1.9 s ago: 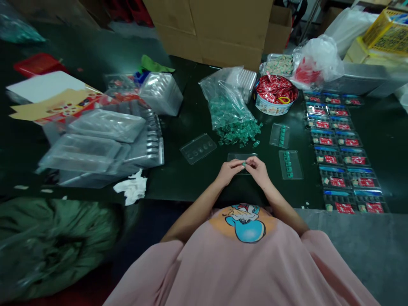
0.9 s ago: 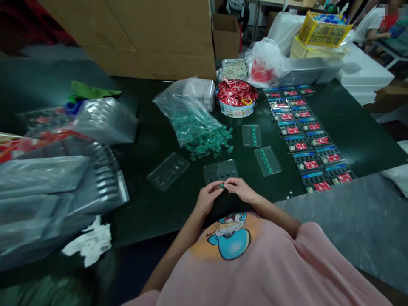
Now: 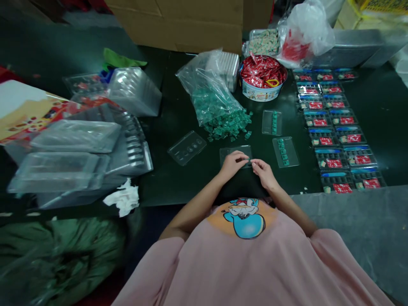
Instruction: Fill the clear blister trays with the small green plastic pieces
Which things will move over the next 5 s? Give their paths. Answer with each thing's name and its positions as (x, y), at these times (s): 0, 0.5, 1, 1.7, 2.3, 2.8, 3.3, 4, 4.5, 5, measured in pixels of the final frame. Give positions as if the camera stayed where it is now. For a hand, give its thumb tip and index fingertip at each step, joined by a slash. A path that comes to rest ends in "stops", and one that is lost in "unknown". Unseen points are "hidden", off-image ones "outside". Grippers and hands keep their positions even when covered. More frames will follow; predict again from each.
clear blister tray: (235, 156) (235, 156) (235, 156) (235, 156) (235, 156) (235, 156) (236, 158) (232, 164) (233, 164) (235, 169)
small green plastic piece: hidden hidden hidden hidden hidden hidden hidden (252, 142) (255, 149) (247, 157)
right hand: (252, 164)/(250, 163) (259, 160)/(258, 160) (257, 161)/(256, 161) (256, 161)/(256, 158) (253, 159)/(250, 158) (253, 158)/(252, 159) (256, 154)/(254, 157) (256, 145)/(254, 142) (258, 150)/(256, 146) (248, 160)/(246, 159)

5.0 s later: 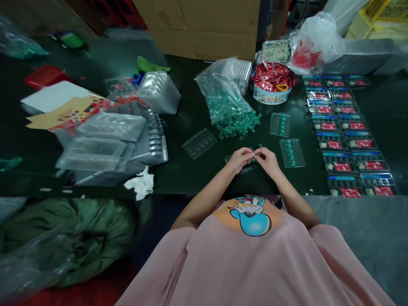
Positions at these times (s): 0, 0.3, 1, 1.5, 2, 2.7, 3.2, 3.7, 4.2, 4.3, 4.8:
clear blister tray: (242, 164) (245, 162) (243, 161) (246, 157) (247, 158) (246, 157) (245, 160) (246, 160) stops
small green plastic piece: (254, 154) (243, 150) hidden hidden hidden hidden hidden hidden hidden hidden hidden
small green plastic piece: (260, 145) (260, 145) (260, 145) (260, 144) (249, 150) (248, 157) hidden hidden hidden hidden hidden
small green plastic piece: hidden hidden hidden hidden hidden hidden (243, 136) (238, 148) (238, 153) (244, 158) hidden
left hand: (256, 154)/(252, 154) (246, 149)/(244, 147) (250, 162)/(253, 161) (253, 160)/(257, 155) (248, 153)/(250, 148) (249, 160)/(251, 158) (245, 157)/(246, 152) (239, 150)/(238, 147) (240, 155)/(240, 151) (244, 161)/(245, 157) (246, 164)/(247, 162)
right hand: (255, 157)/(253, 155) (263, 150)/(260, 149) (264, 154)/(263, 154) (261, 145)/(258, 143) (252, 149)/(254, 148) (257, 149)/(256, 149) (243, 142)/(240, 139) (239, 151)/(240, 149) (247, 150)/(248, 150) (250, 150)/(251, 150) (255, 145)/(254, 145)

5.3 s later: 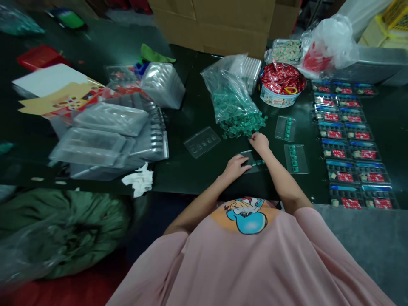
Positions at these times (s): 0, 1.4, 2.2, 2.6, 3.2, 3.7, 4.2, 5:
small green plastic piece: (251, 138) (248, 147) (249, 149) (246, 148) (245, 152) (243, 152) (240, 151) (205, 171)
left hand: (250, 166)/(250, 160) (247, 145)/(246, 147) (250, 149)/(247, 147) (244, 148)/(242, 145) (243, 150)/(241, 147) (243, 151)/(240, 148) (239, 152)/(236, 149) (204, 172)/(207, 169)
right hand: (251, 140)/(251, 140) (251, 146)/(251, 148) (251, 149)/(249, 152) (255, 145)/(254, 146) (246, 151)/(246, 152) (245, 152)/(243, 151) (243, 150)/(241, 153) (81, 42)/(72, 43)

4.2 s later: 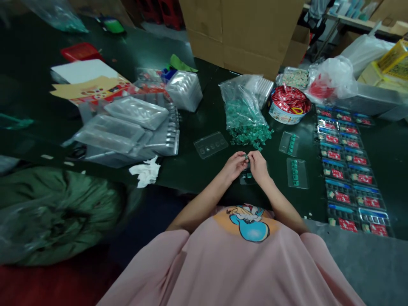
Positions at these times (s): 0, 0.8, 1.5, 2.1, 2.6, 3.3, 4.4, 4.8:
small green plastic piece: (247, 157) (211, 172) (207, 164) (248, 158) (253, 159) (249, 159) (244, 172) hidden
left hand: (246, 158)/(244, 155) (210, 172)/(212, 170) (205, 162)/(207, 162) (248, 158)/(246, 156) (251, 159)/(250, 157) (247, 159)/(245, 157) (245, 175)/(245, 171) (247, 177)/(248, 176)
right hand: (251, 157)/(247, 160) (134, 49)/(126, 49) (193, 104)/(191, 99) (251, 161)/(248, 160) (257, 160)/(254, 161) (256, 157)/(251, 160) (265, 164)/(261, 163) (265, 165)/(261, 165)

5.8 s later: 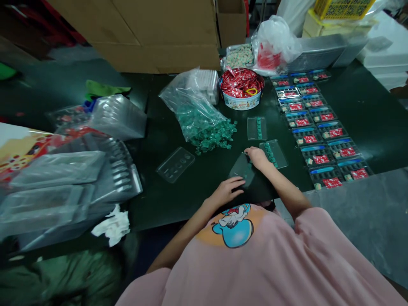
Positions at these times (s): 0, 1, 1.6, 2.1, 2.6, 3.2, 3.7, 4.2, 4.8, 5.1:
clear blister tray: (242, 171) (266, 155) stops
clear blister tray: (176, 165) (182, 174) (221, 170) (221, 168) (221, 168) (221, 168) (222, 170) (221, 169) (215, 168) (215, 168)
small green plastic piece: hidden hidden (229, 151) (219, 167) (221, 177) (222, 183) (213, 174) hidden hidden hidden
small green plastic piece: hidden hidden hidden hidden hidden hidden hidden (227, 150) (215, 156) (223, 156)
left hand: (242, 191)/(247, 183) (199, 179)/(202, 174) (227, 171)/(228, 165) (219, 167)/(219, 163) (222, 178)/(222, 173) (222, 184)/(221, 179) (212, 175)/(214, 172) (217, 175)/(217, 172) (218, 163)/(215, 155) (211, 159)/(209, 154)
right hand: (249, 154)/(244, 154) (247, 162)/(244, 160) (229, 153)/(228, 149) (221, 169)/(218, 167) (222, 179)/(222, 177) (223, 186)/(223, 186) (228, 180)/(226, 182) (227, 152)/(225, 150) (218, 158)/(219, 153) (223, 157)/(225, 153)

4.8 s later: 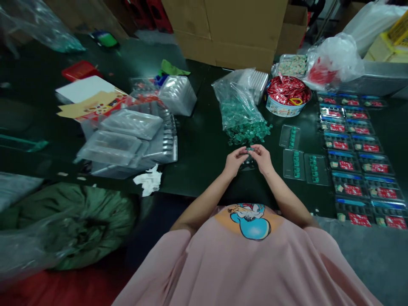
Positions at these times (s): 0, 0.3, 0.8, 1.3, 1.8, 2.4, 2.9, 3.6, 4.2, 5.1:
small green plastic piece: (249, 150) (255, 151) (251, 156) (251, 159) (252, 159) (250, 164) (251, 163) (253, 159) (257, 151) (255, 163)
left hand: (250, 156)/(248, 148) (243, 151)/(243, 146) (250, 159)/(249, 151) (251, 162)/(251, 156) (252, 160)/(252, 155) (250, 163)/(251, 158) (251, 164)/(253, 157) (253, 157)/(253, 155) (256, 155)/(256, 150) (244, 162)/(247, 160)
right hand: (251, 151)/(252, 148) (256, 153)/(257, 149) (252, 161)/(252, 156) (252, 162)/(252, 159) (253, 159)/(254, 161) (253, 163)/(253, 166) (253, 162)/(254, 164) (258, 160)/(259, 163) (257, 154)/(257, 157) (261, 160)/(260, 158)

